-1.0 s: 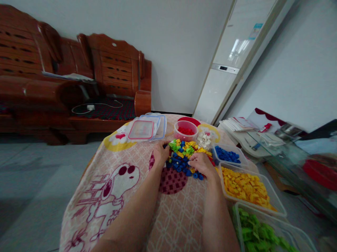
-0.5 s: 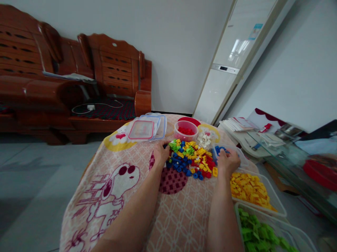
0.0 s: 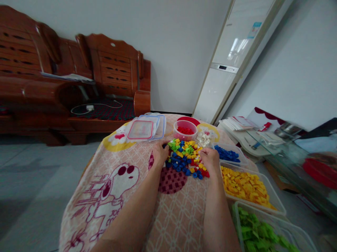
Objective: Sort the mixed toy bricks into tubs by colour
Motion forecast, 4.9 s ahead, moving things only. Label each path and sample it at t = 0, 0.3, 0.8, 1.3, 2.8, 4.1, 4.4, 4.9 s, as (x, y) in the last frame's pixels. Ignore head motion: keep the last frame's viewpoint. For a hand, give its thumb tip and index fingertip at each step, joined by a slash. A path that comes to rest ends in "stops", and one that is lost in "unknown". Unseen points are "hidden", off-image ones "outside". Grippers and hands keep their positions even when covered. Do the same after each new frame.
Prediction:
right hand: (199, 152)/(198, 154) (189, 160)/(191, 162) (189, 162)/(190, 163) (200, 154)/(200, 156) (187, 160)/(187, 160) (218, 150)/(218, 148) (196, 157)/(192, 158) (189, 165)/(187, 162)

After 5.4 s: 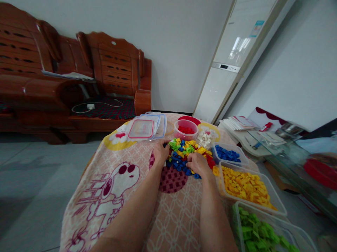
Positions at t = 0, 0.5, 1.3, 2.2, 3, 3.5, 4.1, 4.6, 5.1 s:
blue toy bricks: hidden hidden hidden (185, 160) (225, 152) hidden hidden hidden hidden
small cluster of blue toy bricks: (197, 176) (197, 176) (197, 176) (197, 176) (197, 176) (192, 173) (187, 171) hidden hidden
left hand: (168, 145)/(169, 141) (167, 145)/(170, 141) (167, 145)/(170, 141) (167, 145)/(170, 141) (170, 144)/(172, 138) (206, 187)/(211, 186) (189, 154)/(193, 152) (188, 163)/(194, 159) (171, 145)/(174, 141)
right hand: (188, 165)/(188, 163) (189, 162)/(190, 160) (193, 155)/(192, 158) (186, 162)/(187, 168) (222, 149)/(224, 146) (218, 148)/(218, 145) (214, 148)/(212, 146) (210, 149)/(208, 148) (194, 162)/(193, 160)

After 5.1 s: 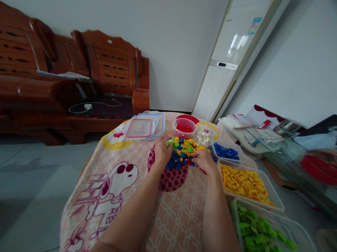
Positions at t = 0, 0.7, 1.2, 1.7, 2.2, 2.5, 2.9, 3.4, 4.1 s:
right hand: (193, 160)/(192, 159) (201, 150)/(200, 150) (205, 149)/(203, 150) (194, 166)/(192, 165) (194, 159)/(193, 160) (208, 148)/(207, 147) (216, 147)/(216, 144) (187, 155)/(184, 152) (184, 159)/(182, 156)

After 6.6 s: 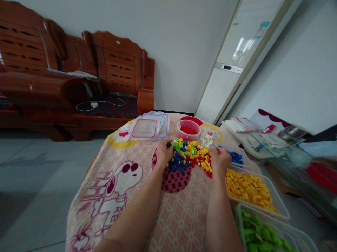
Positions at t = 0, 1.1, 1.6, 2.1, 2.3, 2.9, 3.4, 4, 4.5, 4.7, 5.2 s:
right hand: (219, 148)/(218, 147) (224, 144)/(223, 145) unknown

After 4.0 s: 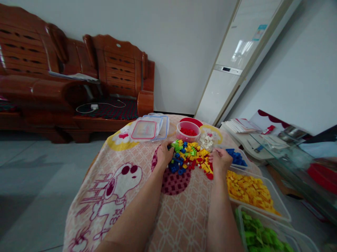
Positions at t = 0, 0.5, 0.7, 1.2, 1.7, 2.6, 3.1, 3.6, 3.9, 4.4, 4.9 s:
blue toy bricks: hidden hidden hidden hidden hidden hidden hidden hidden hidden (183, 156) (205, 154)
left hand: (172, 148)/(173, 143) (172, 148)/(173, 143) (172, 148)/(173, 143) (172, 148)/(173, 143) (172, 148)/(173, 143) (173, 147)/(174, 142) (181, 152)/(184, 151) (174, 149)/(181, 148) (173, 151)/(180, 152) (175, 153)/(182, 153) (174, 149)/(180, 148)
right hand: (213, 150)/(213, 148) (182, 158)/(179, 158) (192, 156)/(190, 159) (183, 163)/(182, 164) (186, 163)/(184, 166) (209, 150)/(208, 148) (186, 156)/(184, 153) (182, 156)/(182, 154) (182, 155)/(183, 155) (184, 155)/(183, 155) (200, 148)/(198, 149)

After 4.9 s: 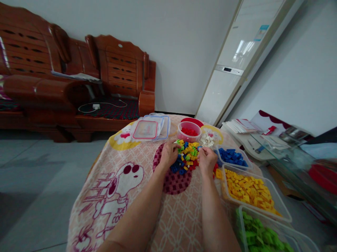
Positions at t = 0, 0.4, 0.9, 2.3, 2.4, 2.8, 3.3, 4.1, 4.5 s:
blue toy bricks: (206, 154) (224, 152) hidden hidden hidden hidden hidden hidden hidden
blue toy bricks: hidden hidden (185, 158) (221, 150) (229, 153) hidden hidden hidden hidden
blue toy bricks: hidden hidden hidden hidden hidden hidden hidden (187, 153) (215, 150)
right hand: (201, 148)/(199, 149) (221, 151)/(224, 148) (185, 157)/(183, 157) (218, 150)/(221, 149) (225, 152)/(230, 150) (200, 149)/(198, 149) (187, 157)/(186, 158) (187, 154)/(186, 155) (216, 150)/(215, 149)

